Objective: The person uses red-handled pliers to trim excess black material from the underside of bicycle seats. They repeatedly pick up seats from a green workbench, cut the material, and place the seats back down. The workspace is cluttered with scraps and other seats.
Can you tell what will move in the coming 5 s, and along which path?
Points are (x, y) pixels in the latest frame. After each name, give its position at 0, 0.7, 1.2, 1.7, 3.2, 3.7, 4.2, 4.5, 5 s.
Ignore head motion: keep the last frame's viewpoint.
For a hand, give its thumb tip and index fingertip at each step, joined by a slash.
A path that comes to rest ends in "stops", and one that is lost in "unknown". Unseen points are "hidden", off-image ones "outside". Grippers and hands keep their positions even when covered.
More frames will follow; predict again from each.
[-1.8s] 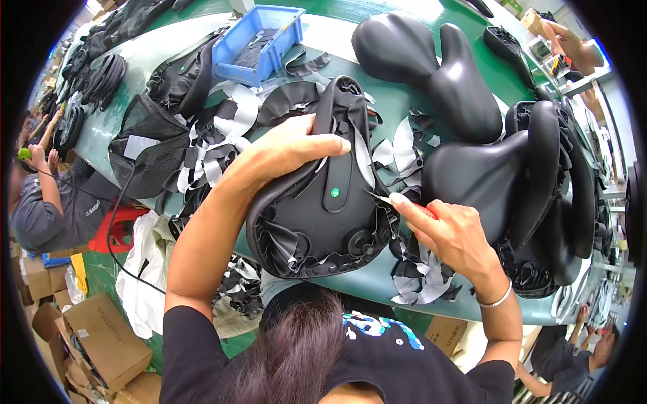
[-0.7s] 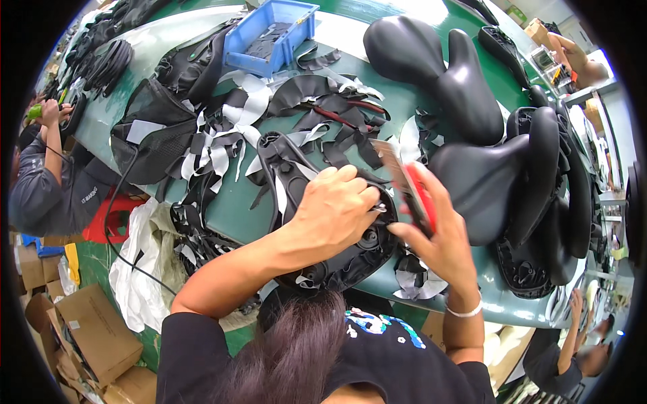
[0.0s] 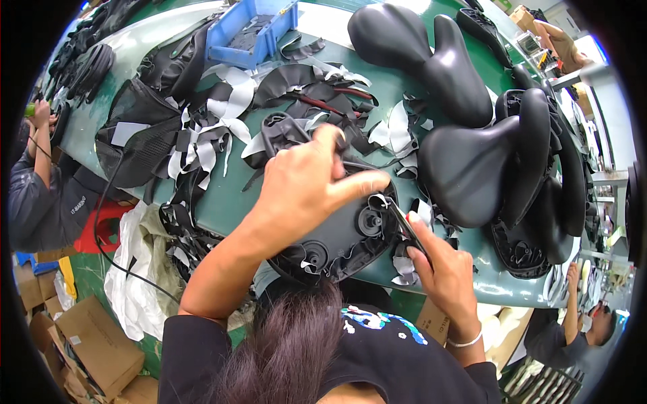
red-handled cutter: (407, 230) (398, 241) (406, 191) (403, 158) (434, 132) (460, 8) outside (438, 9) (387, 178)
black bicycle seat: (329, 217) (326, 219) (328, 194) (356, 206) (334, 193) outside stops
black bicycle seat: (483, 35) (483, 35) (483, 35) (483, 35) (483, 35) outside outside outside (312, 172)
strip of black cover material: (362, 170) (363, 182) (381, 147) (345, 144) hidden hidden hidden hidden hidden
left hand: (379, 171)/(345, 169) (365, 151)/(354, 173) (366, 142)/(373, 121) (285, 133)/(330, 156) (299, 138)/(300, 148) (376, 101)/(373, 101) (376, 104)/(371, 103) (273, 28)/(314, 33) (330, 119)/(325, 114)
right hand: (412, 253)/(414, 215) (401, 270)/(405, 232) (410, 214)/(414, 175) (428, 172)/(406, 145) (402, 166)/(444, 114) outside outside (423, 3)/(419, 5) (406, 206)/(392, 172)

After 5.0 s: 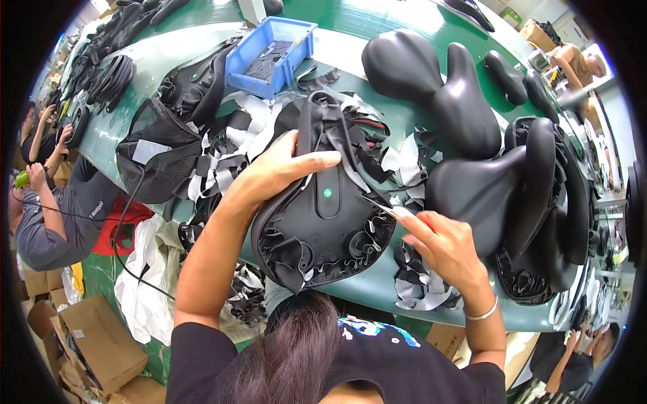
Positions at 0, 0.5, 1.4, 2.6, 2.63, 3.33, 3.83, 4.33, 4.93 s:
red-handled cutter: (394, 211) (398, 275) (402, 236) (439, 232) (436, 238) (432, 287) (541, 79) (478, 57) (337, 263)
black bicycle seat: (323, 207) (319, 226) (331, 245) (371, 248) (366, 250) (367, 256) (338, 29) outside outside
black bicycle seat: (505, 78) (505, 78) (505, 78) (505, 78) (505, 78) (505, 78) (505, 78) (464, 42) (354, 166)
strip of black cover material: hidden hidden (380, 196) (227, 207) (215, 203) (282, 104) (309, 94) hidden hidden
left hand: (342, 157)/(338, 148) (300, 178)/(291, 163) (376, 219)/(362, 216) (85, 178)/(110, 189) (123, 160)/(152, 168) (214, 68)/(242, 80) (328, 91)/(332, 88) (386, 171)/(384, 160) (306, 114)/(327, 121)
right hand: (412, 237)/(399, 206) (388, 298)/(404, 260) (406, 259)/(407, 222) (454, 245)/(442, 213) (451, 250)/(442, 217) (425, 301)/(445, 268) (512, 78)/(525, 77) (477, 42)/(478, 45) (379, 256)/(356, 238)

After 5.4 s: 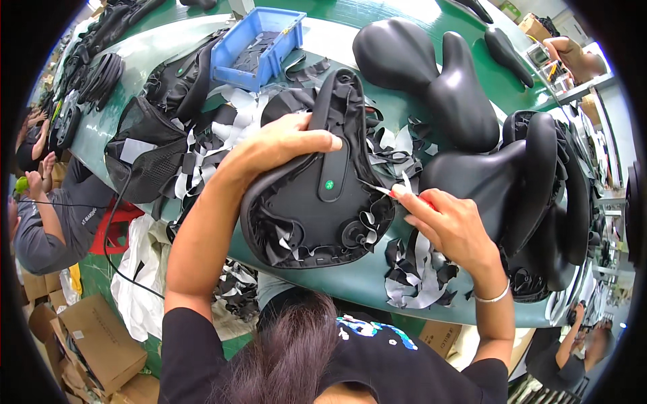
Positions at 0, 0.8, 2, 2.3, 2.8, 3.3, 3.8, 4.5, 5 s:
red-handled cutter: (396, 195) (405, 179) (409, 233) (386, 235) (385, 228) (390, 229) (403, 238) (411, 280) (537, 84)
black bicycle seat: (321, 192) (309, 227) (310, 232) (309, 227) (310, 229) (313, 210) (317, 253) (337, 254) outside
strip of black cover material: hidden hidden (352, 159) (347, 156) (325, 163) (332, 171) (234, 199) (182, 138) hidden
left hand: (336, 143)/(337, 142) (271, 198)/(256, 180) (348, 190)/(336, 182) (350, 174)/(342, 182) (325, 183)/(341, 182) (290, 122)/(303, 133) (123, 156)/(140, 198) (232, 145)/(238, 151) (362, 173)/(356, 170)
right hand: (420, 220)/(399, 190) (393, 199)/(412, 161) (397, 248)/(406, 209) (389, 255)/(390, 218) (395, 255)/(393, 220) (407, 251)/(401, 218) (424, 260)/(411, 226) (406, 297)/(424, 263) (506, 81)/(524, 73)

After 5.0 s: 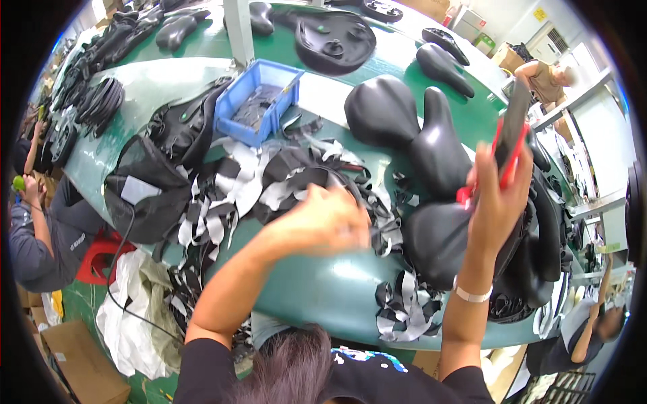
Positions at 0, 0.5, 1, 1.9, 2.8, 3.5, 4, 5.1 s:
red-handled cutter: (508, 141) (409, 56) (448, 54) (391, 266) (422, 223) (382, 290) (378, 280) (413, 281)
black bicycle seat: (332, 40) (317, 33) stops
black bicycle seat: (443, 69) (435, 67) (425, 46) (310, 253) (307, 282) (324, 284) (316, 260) (357, 299)
strip of black cover material: hidden hidden hidden hidden (382, 259) (342, 241) (348, 215) (398, 238)
left hand: (354, 228)/(348, 225) (360, 235)/(365, 216) (371, 216)/(362, 195) (308, 199)/(300, 193) (267, 244)/(238, 225) (327, 227)/(326, 242) (336, 179)/(323, 187) (400, 236)/(401, 242)
right hand: (480, 144)/(497, 131) (414, 45)/(418, 48) (445, 42)/(454, 48) (397, 287)/(397, 259) (396, 239)/(407, 214) (386, 311)/(389, 280) (380, 294)/(388, 260) (425, 305)/(422, 275)

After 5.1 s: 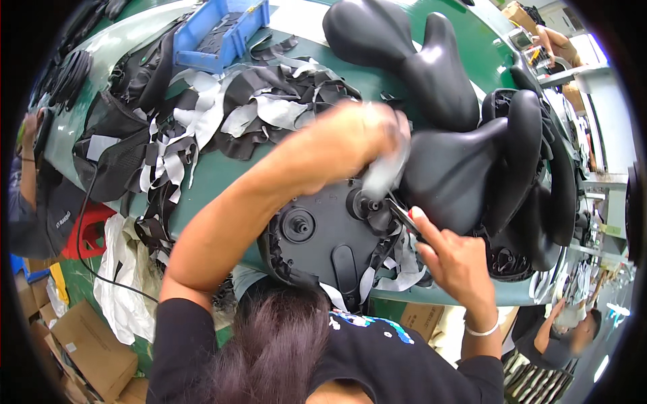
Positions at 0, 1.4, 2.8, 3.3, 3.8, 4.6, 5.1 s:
red-handled cutter: (406, 219) (373, 266) (521, 78) (471, 157) (414, 203) (369, 242) (396, 158)
black bicycle seat: (329, 237) (288, 209) (318, 10) outside hidden hidden hidden
black bicycle seat: (369, 33) (369, 33) (369, 33) outside (324, 200) (289, 203) (278, 223)
left hand: (388, 156)/(389, 165) (338, 225)/(328, 223) (252, 9)/(261, 28) outside (280, 173)/(270, 161) (271, 142)/(269, 148) (223, 185)/(210, 175)
right hand: (419, 250)/(417, 212) (383, 287)/(380, 251) (481, 75)/(492, 68) (443, 162)/(453, 146) (402, 212)/(420, 189) (363, 267)/(377, 231) (372, 183)/(385, 147)

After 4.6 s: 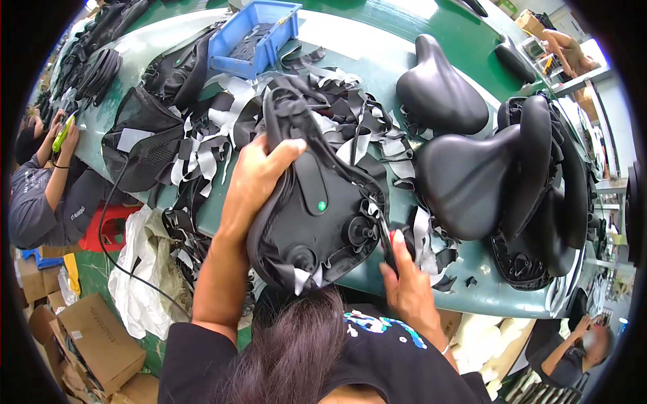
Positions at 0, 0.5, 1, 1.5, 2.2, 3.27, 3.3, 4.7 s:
red-handled cutter: (390, 245) (417, 163) (414, 212) (411, 231) (403, 199) (401, 179) (396, 166) (523, 110)
black bicycle seat: (315, 202) (303, 222) (307, 227) (308, 218) (310, 228) (294, 188) (293, 194) (325, 40)
strip of black cover material: hidden hidden (345, 192) (277, 114) hidden hidden hidden hidden
left hand: (300, 144)/(298, 150) (253, 183)/(239, 174) (357, 192)/(340, 196) (273, 110)/(290, 120) (313, 177)/(295, 171) (287, 122)/(288, 124) (284, 133)/(286, 135) (282, 58)/(283, 72)
right hand: (383, 271)/(398, 234) (394, 186)/(406, 152) (401, 231)/(409, 190) (402, 247)/(402, 213) (391, 226)/(411, 181) (418, 204)/(403, 166) (417, 197)/(400, 162) (492, 111)/(507, 102)

